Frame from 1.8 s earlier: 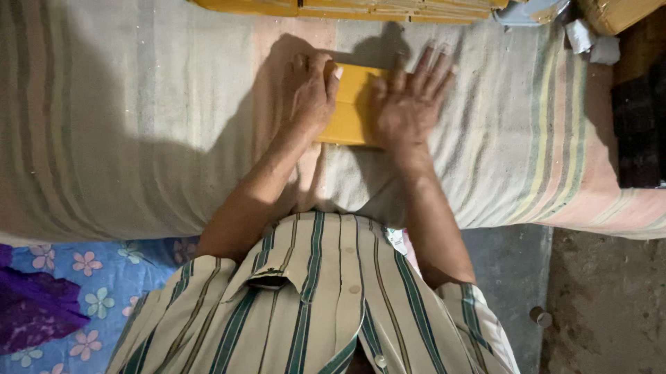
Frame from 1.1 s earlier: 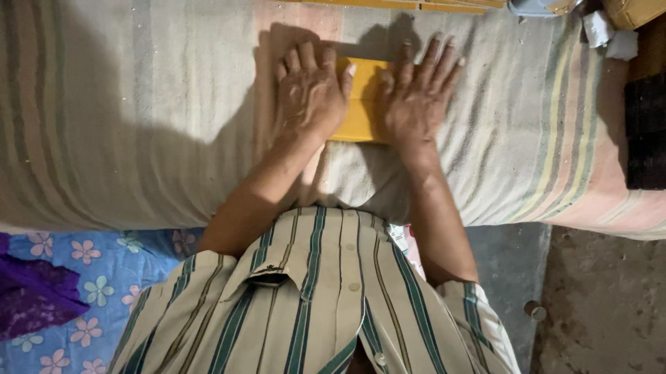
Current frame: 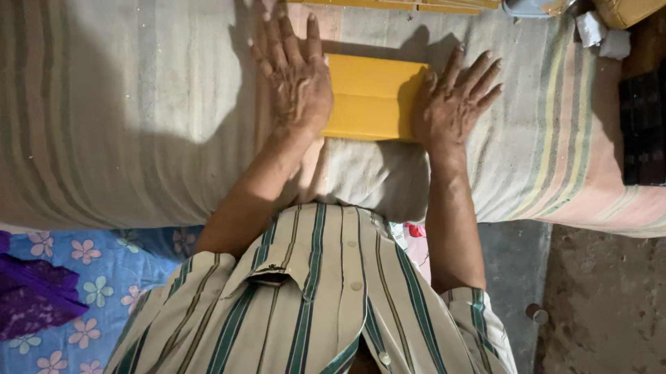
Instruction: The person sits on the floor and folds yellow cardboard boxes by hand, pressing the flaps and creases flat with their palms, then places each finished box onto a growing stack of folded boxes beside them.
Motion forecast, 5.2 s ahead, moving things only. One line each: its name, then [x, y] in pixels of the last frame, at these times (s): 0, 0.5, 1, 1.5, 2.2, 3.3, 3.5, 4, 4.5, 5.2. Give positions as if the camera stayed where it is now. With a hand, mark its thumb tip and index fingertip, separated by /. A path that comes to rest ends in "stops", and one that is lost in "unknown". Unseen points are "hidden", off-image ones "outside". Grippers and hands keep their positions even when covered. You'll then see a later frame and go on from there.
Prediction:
left hand: [318, 61]/[306, 20] [321, 69]/[308, 24] [345, 61]/[335, 41] [336, 60]/[338, 44] [333, 140]/[332, 80] [360, 86]/[347, 44] [354, 87]/[347, 50] [337, 99]/[341, 53] [358, 83]/[336, 53] [351, 72]/[340, 43]
right hand: [433, 69]/[465, 43] [428, 73]/[462, 46] [389, 58]/[404, 42] [391, 62]/[398, 68] [364, 141]/[391, 77] [388, 88]/[414, 64] [392, 82]/[413, 57] [377, 86]/[419, 62] [377, 80]/[417, 61] [391, 73]/[413, 57]

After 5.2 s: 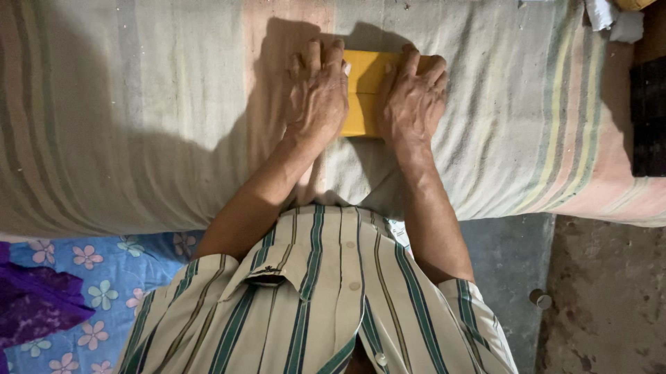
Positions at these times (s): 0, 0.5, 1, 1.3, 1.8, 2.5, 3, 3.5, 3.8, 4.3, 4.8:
left hand: [348, 65]/[335, 34] [355, 74]/[336, 45] [345, 72]/[332, 46] [348, 68]/[337, 33] [353, 82]/[326, 44] [325, 73]/[294, 43] [352, 88]/[301, 41] [343, 77]/[307, 38] [351, 80]/[305, 36] [345, 76]/[312, 43] [339, 65]/[317, 39]
right hand: [390, 64]/[412, 46] [381, 70]/[412, 48] [388, 69]/[415, 48] [391, 65]/[415, 38] [373, 80]/[420, 45] [396, 71]/[445, 46] [372, 84]/[443, 53] [372, 81]/[441, 59] [370, 82]/[437, 59] [364, 78]/[432, 51] [394, 68]/[428, 49]

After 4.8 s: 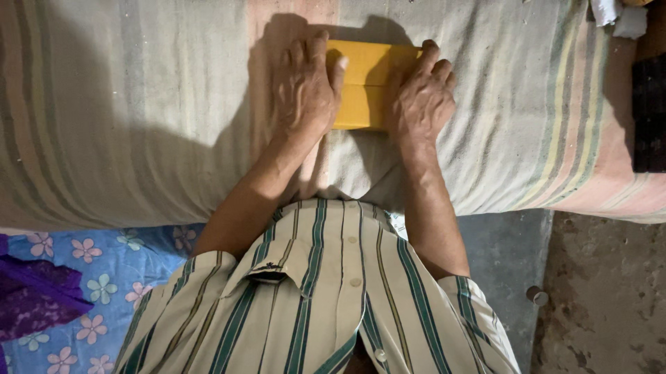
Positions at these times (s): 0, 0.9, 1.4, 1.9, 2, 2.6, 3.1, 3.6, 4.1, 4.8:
yellow cardboard box: [370, 85] [370, 85] [385, 85] [376, 77] [356, 70] outside outside stops
yellow cardboard box: hidden hidden outside outside outside outside outside outside outside [365, 87]
left hand: [342, 59]/[320, 31] [346, 66]/[307, 34] [336, 56]/[323, 39] [322, 66]/[303, 34] [297, 66]/[276, 37] outside outside outside [28, 38]/[28, 19] [218, 46]/[230, 38]
right hand: [397, 62]/[430, 44] [420, 68]/[441, 42] [315, 126]/[334, 66] [433, 127]/[458, 89] [424, 127]/[450, 90] [411, 128]/[433, 95] [403, 130]/[425, 102] [396, 129]/[418, 103] [397, 130]/[417, 103] [468, 109]/[478, 89]

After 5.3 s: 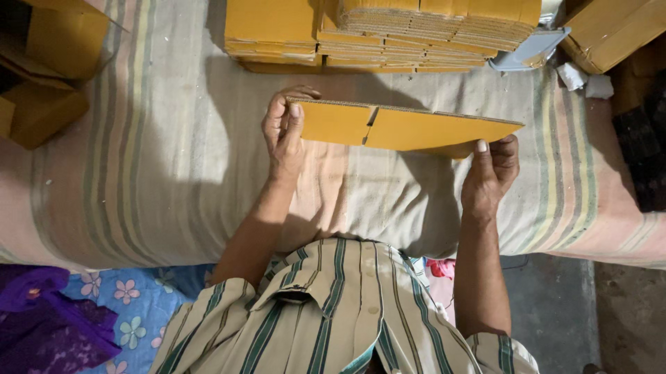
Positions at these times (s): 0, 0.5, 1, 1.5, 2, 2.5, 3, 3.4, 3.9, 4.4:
yellow cardboard box: [398, 128] [401, 122] [414, 127] [414, 125] [403, 129] stops
left hand: [295, 106]/[306, 99] [310, 111]/[325, 97] [341, 84]/[367, 80] [302, 120]/[323, 77] [319, 137]/[332, 77] [334, 132]/[333, 82] [335, 132]/[332, 86] [328, 138]/[361, 110] [311, 157]/[367, 125] [341, 164]/[367, 122]
right hand: [483, 143]/[490, 137] [486, 148]/[480, 123] [465, 170]/[471, 147] [515, 127]/[494, 96] [470, 122]/[452, 109] [458, 130]/[464, 110] [451, 136]/[455, 111] [450, 133]/[454, 110] [450, 134]/[455, 111] [478, 137]/[471, 127]

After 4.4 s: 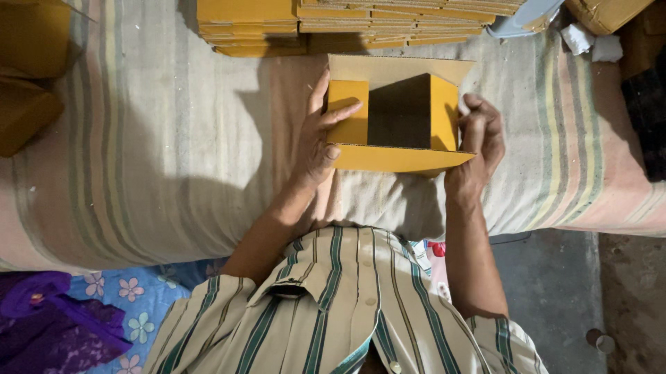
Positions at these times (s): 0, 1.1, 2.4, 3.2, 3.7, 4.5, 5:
left hand: [332, 151]/[359, 104] [338, 121]/[324, 56] [378, 134]/[357, 81] [379, 121]/[353, 78] [409, 96]/[396, 90] [381, 99]/[372, 68] [367, 101]/[358, 90]
right hand: [476, 113]/[469, 102] [453, 131]/[483, 68] [428, 113]/[464, 79] [416, 116]/[445, 75] [420, 115]/[448, 81] [417, 118]/[442, 77] [417, 106]/[438, 75]

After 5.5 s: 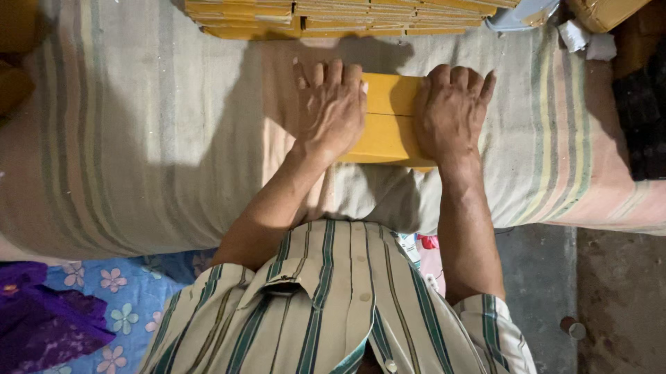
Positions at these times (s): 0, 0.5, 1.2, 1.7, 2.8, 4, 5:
left hand: [364, 88]/[357, 76] [354, 88]/[349, 79] [373, 76]/[363, 73] [365, 89]/[364, 66] [357, 159]/[359, 94] [334, 129]/[352, 94] [359, 169]/[348, 112]
right hand: [424, 84]/[436, 78] [411, 77]/[421, 78] [382, 88]/[391, 77] [374, 90]/[386, 75] [387, 158]/[409, 91] [392, 152]/[422, 93] [392, 162]/[426, 109]

